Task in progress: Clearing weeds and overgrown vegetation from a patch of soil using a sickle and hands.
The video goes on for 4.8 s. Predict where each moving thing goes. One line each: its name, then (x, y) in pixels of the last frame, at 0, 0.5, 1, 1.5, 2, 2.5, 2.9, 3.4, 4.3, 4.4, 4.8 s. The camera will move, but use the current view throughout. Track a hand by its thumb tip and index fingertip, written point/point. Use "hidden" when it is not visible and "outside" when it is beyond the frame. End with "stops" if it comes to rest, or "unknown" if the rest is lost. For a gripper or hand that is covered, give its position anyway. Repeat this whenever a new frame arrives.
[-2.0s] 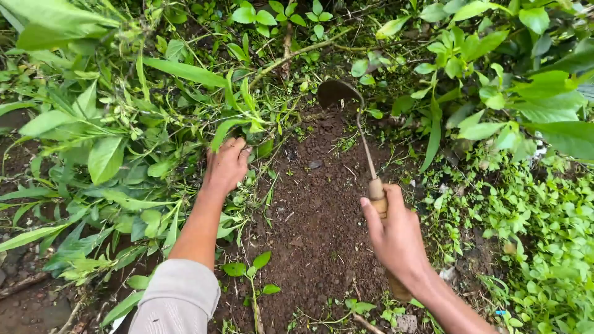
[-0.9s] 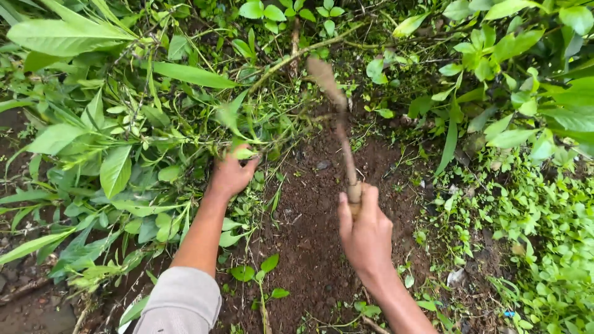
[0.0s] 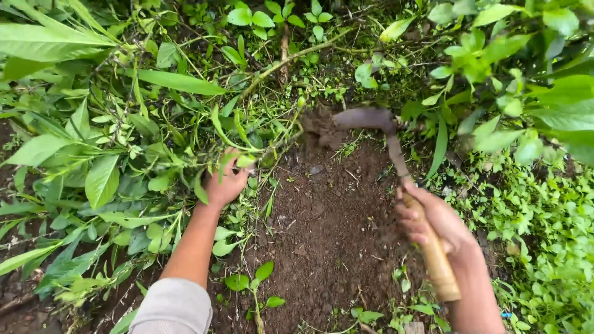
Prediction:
sickle with wooden handle: (403, 173) (361, 186) (372, 181) (376, 178) (356, 180) (373, 172) (489, 202) (381, 184) (391, 208) (396, 208) (434, 142)
bunch of tall leafy weeds: (141, 144) (143, 144) (144, 143) (143, 145) (141, 146) (143, 144) (143, 146) (144, 145) (148, 146) (146, 148) (185, 175)
left hand: (249, 168)/(241, 151) (246, 171)/(248, 165) (248, 175)/(248, 158) (247, 174)/(243, 166) (248, 169)/(242, 155) (246, 173)/(245, 157) (252, 165)/(245, 155) (250, 169)/(240, 150) (244, 176)/(248, 190) (272, 177)/(250, 189) (343, 246)/(317, 226)
right hand: (405, 182)/(403, 199) (343, 216)/(345, 220) (356, 205)/(357, 205) (355, 209)/(350, 211) (338, 207)/(344, 213) (360, 193)/(354, 202) (402, 226)/(403, 229) (365, 203)/(362, 212) (379, 236)/(377, 246) (390, 244)/(386, 252) (427, 200)/(429, 195)

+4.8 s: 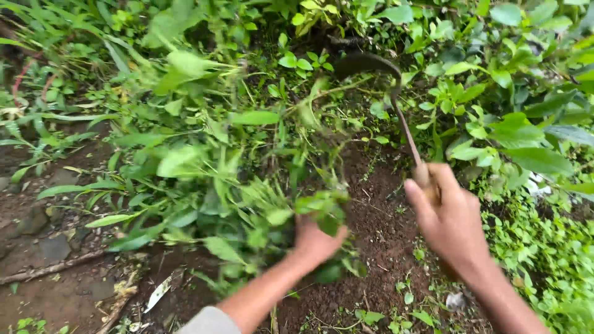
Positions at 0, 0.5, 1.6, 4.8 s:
sickle with wooden handle: (413, 148) (272, 179) (411, 232) (238, 182)
bunch of tall leafy weeds: (237, 162) (222, 177) (438, 173) (394, 94)
left hand: (346, 230)/(328, 216) (407, 248)/(376, 216) (348, 284)/(348, 258) outside
right hand: (407, 189)/(409, 186) (278, 194)/(285, 190) (451, 276)/(448, 242) (214, 207)/(244, 218)

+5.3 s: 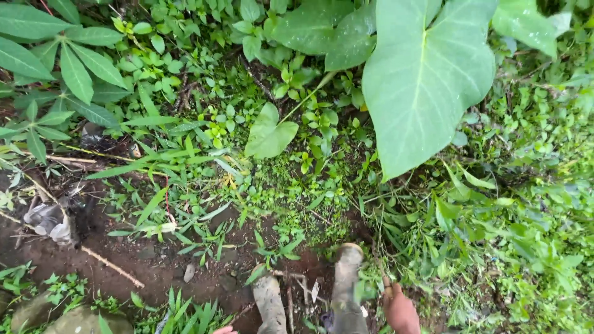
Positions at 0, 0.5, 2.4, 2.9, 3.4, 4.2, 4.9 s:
sickle with wooden handle: (382, 271) (341, 249) hidden hidden (375, 167) (316, 169) (288, 189)
small heart-shaped taro leaf: (269, 135) (269, 135) (269, 135) (269, 135) (269, 135) (246, 100) (247, 109)
leafy sprig on a dark stem: hidden hidden (307, 95) (287, 116) (282, 93) stops
right hand: (385, 291)/(388, 289) (345, 269)/(346, 263) unknown

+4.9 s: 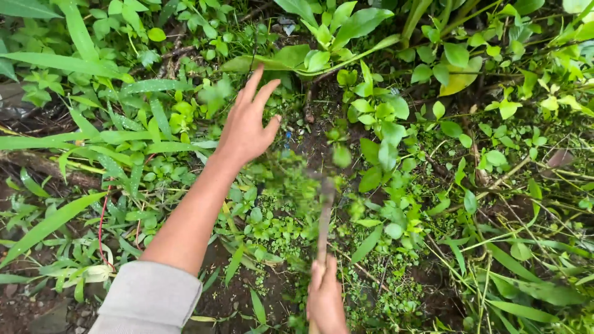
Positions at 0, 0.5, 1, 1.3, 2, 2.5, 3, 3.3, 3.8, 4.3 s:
sickle with wooden handle: (324, 227) (353, 187) (358, 209) (341, 230) (344, 251) (347, 206) (293, 253) (334, 188) (271, 261) (331, 184)
small heart-shaped taro leaf: (269, 61) (271, 70) (270, 78) (273, 76) (272, 80) (273, 79) (275, 82) (272, 83) (268, 83) (287, 125)
left hand: (278, 119)/(280, 80) (278, 121)/(278, 86) (281, 124)/(283, 93) (284, 124)/(286, 94) (281, 127)/(282, 96) (269, 126)/(269, 93) (269, 126)/(269, 96) (264, 125)/(264, 95) (261, 127)/(262, 96) (238, 140)/(246, 115)
right hand: (316, 264)/(320, 255) (344, 219)/(341, 216) (355, 239)/(352, 235) (343, 264)/(339, 268) (350, 290)/(350, 291) (350, 240)/(348, 231) (303, 289)/(301, 287) (328, 223)/(325, 223) (290, 305)/(294, 289) (330, 210)/(328, 211)

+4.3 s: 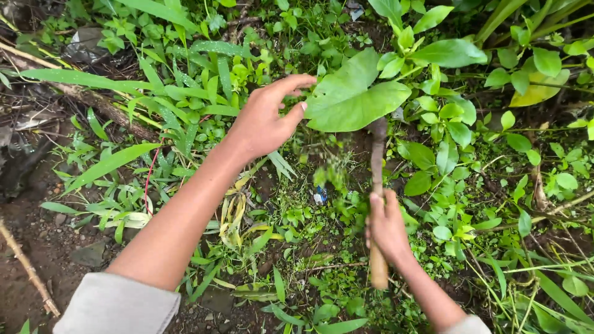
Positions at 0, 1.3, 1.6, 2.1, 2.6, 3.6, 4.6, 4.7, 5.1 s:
sickle with wooden handle: (377, 174) (359, 180) (333, 227) (351, 298) (369, 160) (405, 151) (433, 200) (435, 216) (427, 243)
small heart-shaped taro leaf: (353, 97) (353, 97) (353, 97) (353, 97) (353, 97) (440, 113) (360, 109) stops
clump of long grass blades: (176, 102) (176, 102) (176, 102) (176, 102) (176, 102) (185, 75) (200, 99) stops
left hand: (303, 109)/(316, 85) (241, 182)/(252, 169) (247, 176)/(256, 165) (260, 183)/(267, 168) (308, 195)/(313, 179) (248, 84)/(240, 81) (364, 211)/(372, 207) (364, 204)/(366, 199) (360, 191)/(359, 204)
right hand: (373, 200)/(368, 202) (358, 210)/(354, 210) (344, 264)/(347, 254) (396, 304)/(395, 309) (362, 175)/(358, 175) (382, 192)/(394, 185) (423, 233)/(426, 234) (427, 247)/(428, 246) (413, 274)/(412, 276)

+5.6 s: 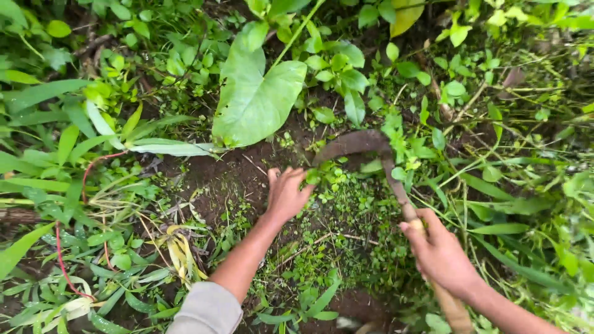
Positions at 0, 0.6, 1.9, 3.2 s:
sickle with wooden handle: (399, 193) (377, 196) (390, 234) (450, 248)
handful of small-leaved weeds: (404, 153) (404, 153) (404, 153) (391, 150)
left hand: (315, 186)/(314, 176) (315, 182)/(310, 176) (289, 256)/(259, 222) (370, 190)/(367, 174)
right hand: (403, 229)/(401, 227) (373, 228)/(375, 227) (389, 282)/(391, 269) (420, 294)/(432, 283)

